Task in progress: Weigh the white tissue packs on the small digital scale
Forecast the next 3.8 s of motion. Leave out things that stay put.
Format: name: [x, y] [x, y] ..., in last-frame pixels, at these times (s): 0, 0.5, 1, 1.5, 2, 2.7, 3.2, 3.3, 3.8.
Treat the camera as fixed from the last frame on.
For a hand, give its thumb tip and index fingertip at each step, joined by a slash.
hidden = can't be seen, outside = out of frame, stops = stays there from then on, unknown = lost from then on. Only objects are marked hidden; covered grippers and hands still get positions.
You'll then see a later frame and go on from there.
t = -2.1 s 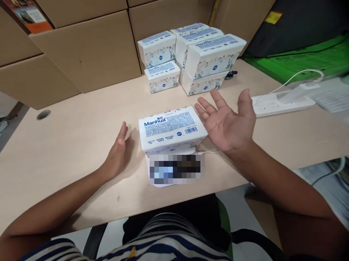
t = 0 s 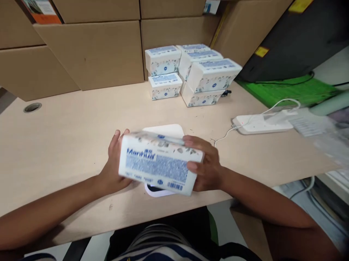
white Manhua tissue pack: [160, 163] [175, 101] [164, 104] [156, 63] [159, 75] [159, 75] [163, 70] stops
white Manhua tissue pack: [214, 75] [214, 75] [214, 75] [214, 75] [214, 75] [214, 75] [205, 76] [206, 79] [208, 83]
left hand: [142, 167]/[132, 133] [140, 156]/[140, 138] [143, 156]/[143, 143] [143, 158]/[143, 143] [142, 158]/[138, 138] [139, 154]/[135, 135] [142, 158]/[140, 137] stops
right hand: [172, 178]/[192, 158] [180, 110]/[184, 99] [166, 114]/[171, 95] [156, 75]/[154, 49] [168, 81]/[161, 64] [148, 92]/[155, 65] [204, 94]/[209, 62] [205, 96]/[209, 71] [197, 96]/[207, 67]

